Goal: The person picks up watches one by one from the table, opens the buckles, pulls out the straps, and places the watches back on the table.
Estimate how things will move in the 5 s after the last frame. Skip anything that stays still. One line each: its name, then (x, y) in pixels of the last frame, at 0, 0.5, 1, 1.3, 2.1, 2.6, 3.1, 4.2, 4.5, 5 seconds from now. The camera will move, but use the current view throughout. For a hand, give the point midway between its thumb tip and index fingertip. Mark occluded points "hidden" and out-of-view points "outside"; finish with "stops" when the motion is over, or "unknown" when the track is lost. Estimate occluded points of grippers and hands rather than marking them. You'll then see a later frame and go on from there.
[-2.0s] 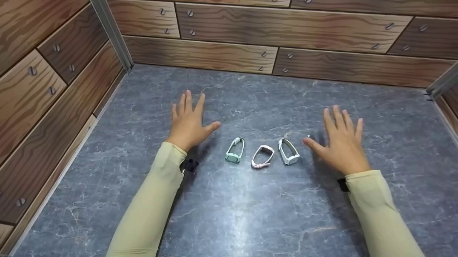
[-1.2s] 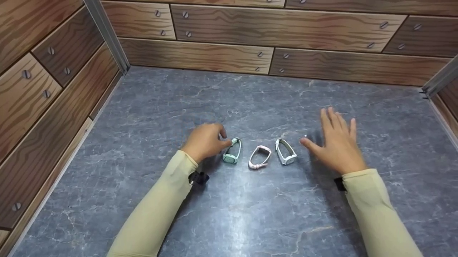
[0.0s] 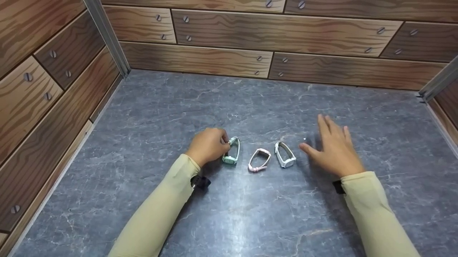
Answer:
mint green watch: (231, 151) (234, 145) (246, 140) (255, 145) (268, 145) (266, 145) (271, 146) (273, 149) (275, 150) (272, 155)
left hand: (235, 148) (236, 143) (249, 137) (257, 140) (270, 143) (271, 149) (278, 149) (279, 152) stops
right hand: (313, 133) (313, 130) (288, 128) (275, 137) (279, 145) (278, 148) (282, 148) (279, 152) (282, 152) (278, 155)

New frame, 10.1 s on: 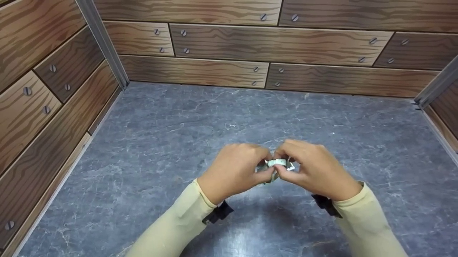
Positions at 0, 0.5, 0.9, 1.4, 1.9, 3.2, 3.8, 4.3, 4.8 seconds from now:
mint green watch: (274, 168) (274, 169) (273, 171) (271, 174) (269, 158) (269, 158) (268, 160) (268, 157) (266, 155)
left hand: (276, 170) (278, 172) (277, 175) (276, 166) (275, 155) (272, 163) (265, 171) (269, 161) (269, 156)
right hand: (282, 167) (285, 167) (283, 170) (282, 163) (277, 155) (276, 157) (276, 159) (271, 155) (274, 149)

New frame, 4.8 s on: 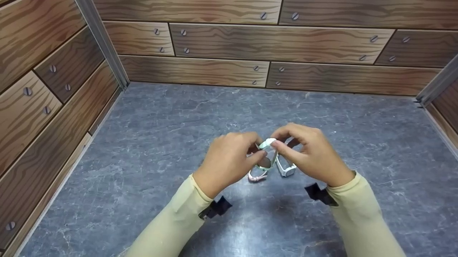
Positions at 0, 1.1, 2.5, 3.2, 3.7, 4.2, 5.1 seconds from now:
mint green watch: (267, 153) (268, 159) (262, 163) (263, 160) (265, 159) (264, 155) (264, 169)
left hand: (270, 154) (272, 152) (270, 158) (272, 155) (275, 154) (272, 159) (276, 161)
right hand: (275, 147) (275, 152) (276, 157) (277, 155) (278, 154) (278, 157) (282, 164)

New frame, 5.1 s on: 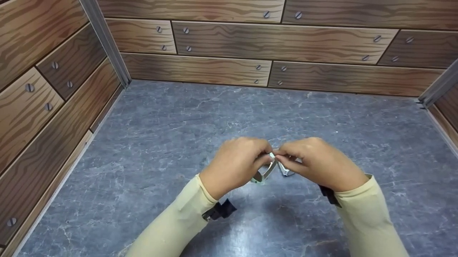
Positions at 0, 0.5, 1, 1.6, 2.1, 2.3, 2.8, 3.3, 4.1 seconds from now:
right hand: (284, 163) (281, 157) (285, 159) (286, 158) (289, 154) (288, 150) (280, 150) (282, 155) (286, 151)

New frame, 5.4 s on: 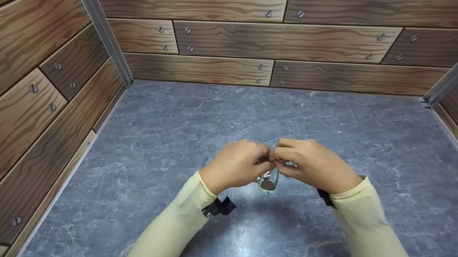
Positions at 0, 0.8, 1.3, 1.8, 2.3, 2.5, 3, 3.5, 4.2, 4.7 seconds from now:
mint green watch: (268, 178) (272, 169) (271, 166) (270, 163) (263, 175) (264, 175) (263, 169) (265, 162) (265, 159) (268, 157)
left hand: (276, 168) (280, 160) (279, 155) (278, 150) (279, 164) (278, 165) (275, 159) (277, 153) (279, 150) (279, 146)
right hand: (279, 166) (282, 158) (280, 152) (279, 146) (277, 161) (278, 163) (277, 157) (279, 150) (282, 147) (283, 142)

